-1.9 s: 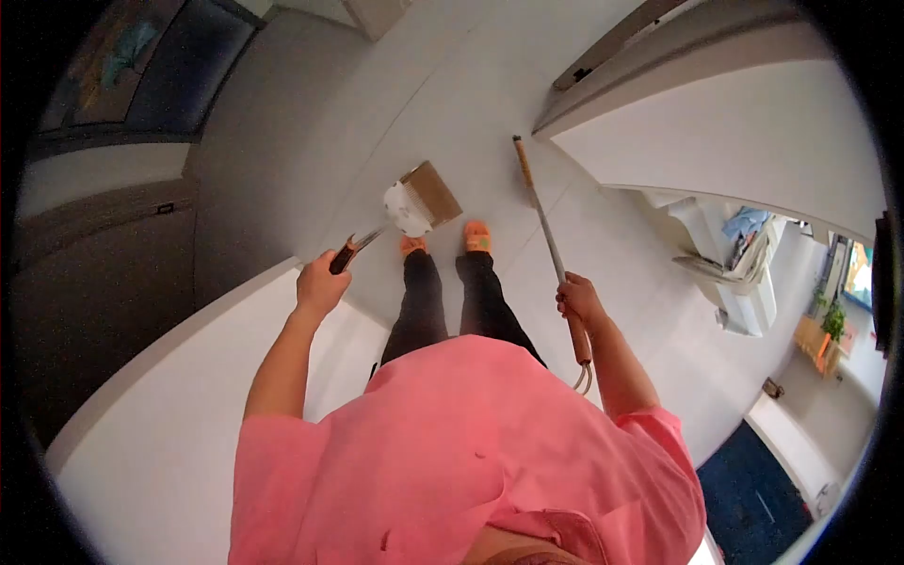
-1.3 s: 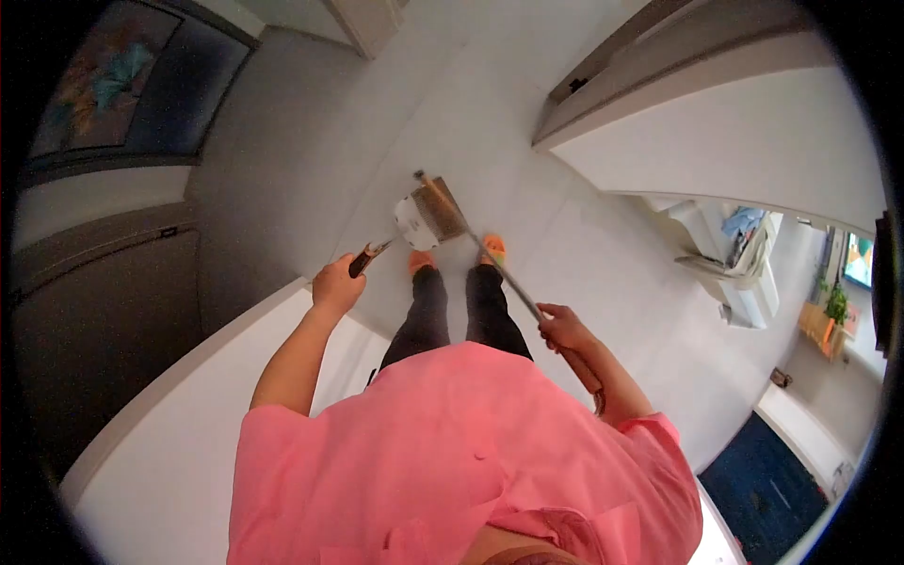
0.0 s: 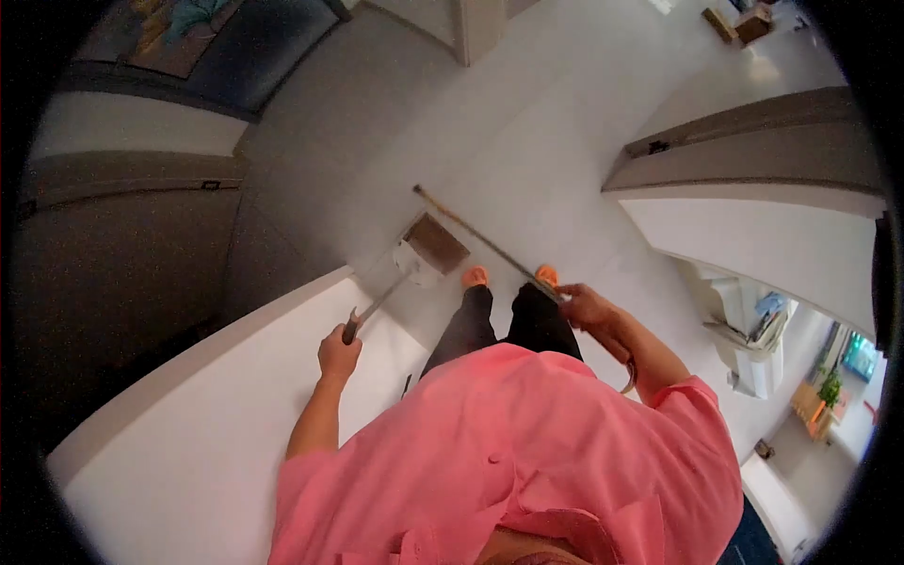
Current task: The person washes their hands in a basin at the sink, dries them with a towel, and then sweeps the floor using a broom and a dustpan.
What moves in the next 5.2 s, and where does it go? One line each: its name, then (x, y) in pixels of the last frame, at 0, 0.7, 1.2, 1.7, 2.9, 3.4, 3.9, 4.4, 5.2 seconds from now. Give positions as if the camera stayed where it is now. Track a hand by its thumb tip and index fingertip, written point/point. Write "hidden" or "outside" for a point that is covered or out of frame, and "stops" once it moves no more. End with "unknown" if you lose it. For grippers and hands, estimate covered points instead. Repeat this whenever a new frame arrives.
long-handled broom: (494, 249) (507, 78) (421, 110) (454, 150) (455, 197) (450, 156) (475, 67) (491, 82) (513, 56)
long-handled dustpan: (420, 260) (419, 234) (424, 232) (422, 239) (421, 240) (404, 191) (408, 107) (418, 88) (439, 80)
left hand: (355, 340)/(349, 336) (406, 345)/(403, 351) (424, 341)/(423, 342) (435, 330)/(433, 335) (425, 326)/(422, 330) (415, 263)/(409, 267) (354, 159)/(350, 162) (309, 120)/(309, 120) (346, 77)/(341, 78)
right hand: (560, 304)/(550, 292) (530, 107)/(531, 105) (473, 123)/(464, 114) (521, 144)/(499, 134) (500, 177)/(500, 179) (510, 141)/(512, 147) (522, 91)/(518, 95) (501, 119)/(500, 120) (532, 65)/(533, 70)

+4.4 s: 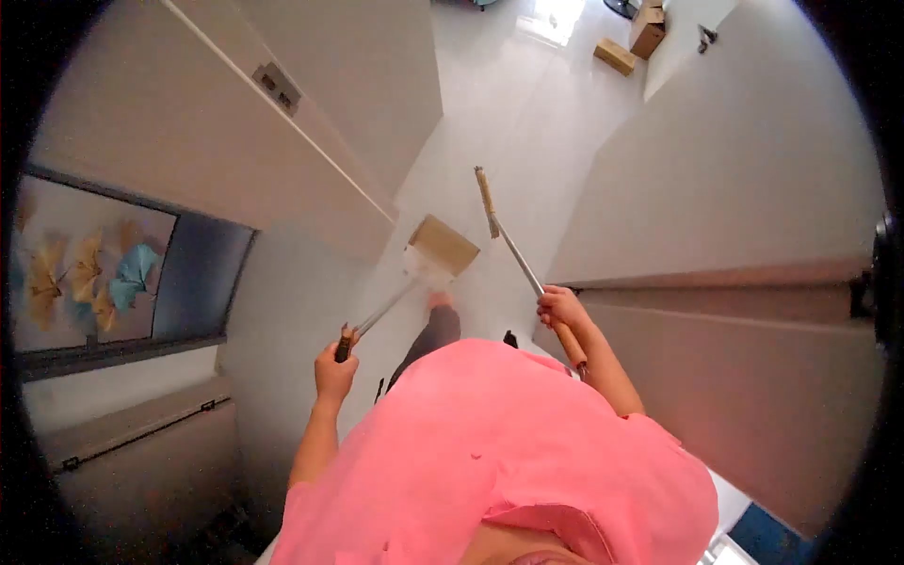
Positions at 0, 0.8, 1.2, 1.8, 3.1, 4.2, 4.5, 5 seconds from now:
long-handled broom: (517, 257) (504, 187) (559, 106) (550, 61) (586, 21) (610, 51) (606, 53) (569, 97)
long-handled dustpan: (431, 263) (421, 283) (457, 212) (487, 124) (494, 100) (487, 113) stops
left hand: (351, 355)/(349, 352) (373, 298)/(367, 300) (439, 166)/(435, 168) (469, 73)/(464, 73) (510, 24)/(506, 25) outside outside (615, 29)/(618, 10)
right hand: (540, 298)/(538, 297) (526, 192)/(528, 196) (575, 114)/(577, 118) (564, 66)/(566, 70) (614, 32)/(606, 34) (618, 53)/(619, 56) (616, 53)/(616, 57) (592, 82)/(591, 90)

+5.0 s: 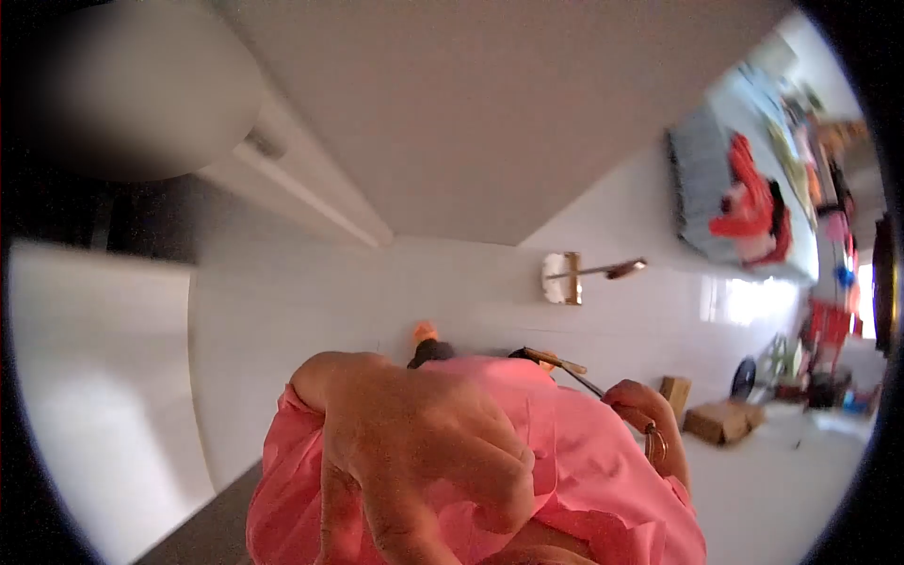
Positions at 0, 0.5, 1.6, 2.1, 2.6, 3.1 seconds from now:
long-handled broom: (582, 381) (313, 321) (164, 214) (215, 181) (224, 207) (210, 218)
left hand: outside (141, 503)/(140, 494) (135, 333)/(137, 335) (123, 277)/(124, 279) (118, 243)/(119, 247) (108, 242)/(109, 247)
right hand: (612, 404)/(602, 406) (349, 310)/(347, 318) (164, 196)/(169, 198) (223, 166)/(225, 169) (234, 203)/(235, 210) (213, 221)/(216, 228)

